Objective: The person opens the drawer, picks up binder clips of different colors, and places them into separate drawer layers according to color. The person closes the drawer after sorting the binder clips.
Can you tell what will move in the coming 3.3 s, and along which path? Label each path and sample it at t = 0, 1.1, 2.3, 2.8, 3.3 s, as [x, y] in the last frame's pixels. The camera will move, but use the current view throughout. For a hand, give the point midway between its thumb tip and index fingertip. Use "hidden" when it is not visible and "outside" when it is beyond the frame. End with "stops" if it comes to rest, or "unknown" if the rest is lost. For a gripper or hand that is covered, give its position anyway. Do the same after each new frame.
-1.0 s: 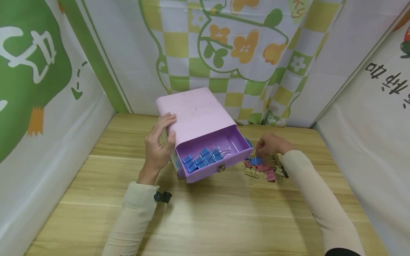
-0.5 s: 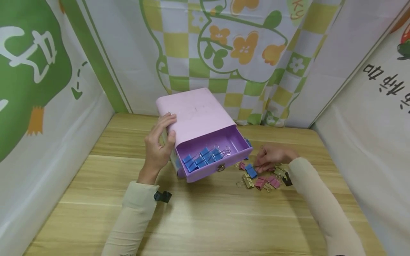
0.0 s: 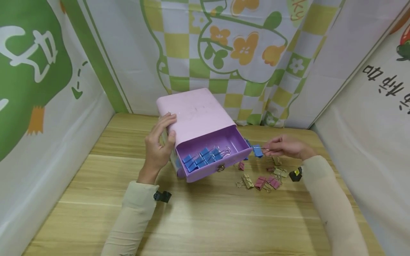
large blue binder clip: [258, 151] [247, 131] [223, 147] stops
right hand: [257, 148] [248, 126] [221, 142] [220, 142] [227, 132]

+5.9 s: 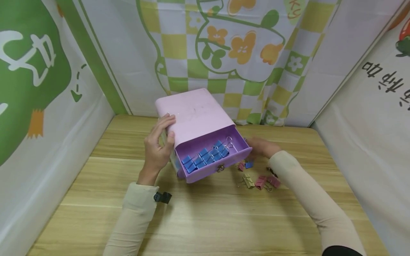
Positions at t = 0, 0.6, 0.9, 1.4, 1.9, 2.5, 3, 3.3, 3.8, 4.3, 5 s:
small blue binder clip: [249, 164] [248, 165] [251, 155] [257, 134] [249, 132] [238, 144] [235, 148] [232, 151] stops
right hand: [240, 155] [246, 160] [248, 150] [256, 130] [248, 129] [235, 139] [231, 145] [232, 141] [240, 129] [242, 134] [236, 140]

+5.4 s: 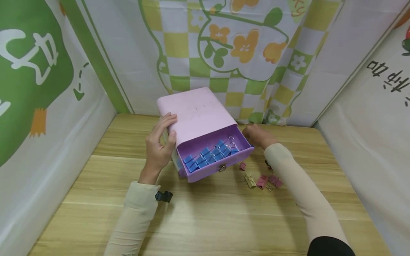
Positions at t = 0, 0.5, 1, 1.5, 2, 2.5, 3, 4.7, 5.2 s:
large blue binder clip: hidden hidden [250, 157] [247, 157] [249, 141] [252, 129] [248, 128] [211, 145] [211, 145]
right hand: [239, 141] [242, 143] [246, 149] [243, 149] [248, 136] [254, 124] [248, 122] [207, 138] [217, 134]

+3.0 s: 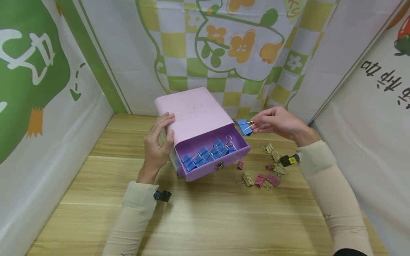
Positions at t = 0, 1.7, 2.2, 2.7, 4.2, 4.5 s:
large blue binder clip: [245, 127] [209, 144] stops
right hand: [246, 121] [205, 137] [214, 133] [231, 134] [215, 172] [214, 170]

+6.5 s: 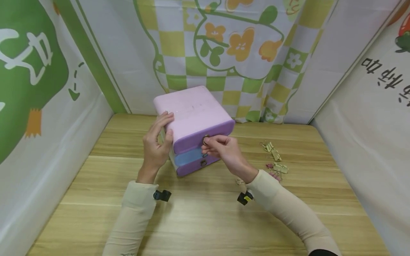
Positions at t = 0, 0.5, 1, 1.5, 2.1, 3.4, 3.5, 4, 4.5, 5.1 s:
light blue drawer: [199, 153] [199, 153] [203, 151] [203, 151] [205, 155] [210, 167] stops
left hand: [168, 125] [167, 125] [176, 133] [176, 131] [176, 131] [166, 125] stops
right hand: [199, 141] [205, 149] [201, 155] [198, 155] [205, 164] [223, 192] [229, 190] [246, 174] [237, 176] [249, 171]

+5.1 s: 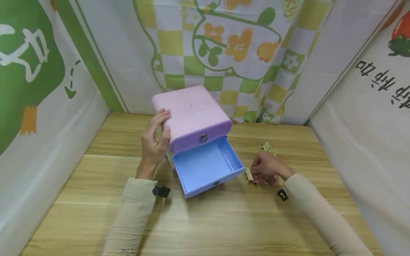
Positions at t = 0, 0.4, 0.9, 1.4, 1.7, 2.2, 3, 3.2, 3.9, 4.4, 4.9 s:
large yellow binder clip: [249, 174] [249, 167] [244, 139] [216, 156] [202, 169] [188, 179] [192, 181] stops
right hand: [246, 170] [247, 163] [244, 140] [217, 152] [203, 163] [190, 172] [222, 144] [236, 139] [274, 161] [270, 168] [272, 163]

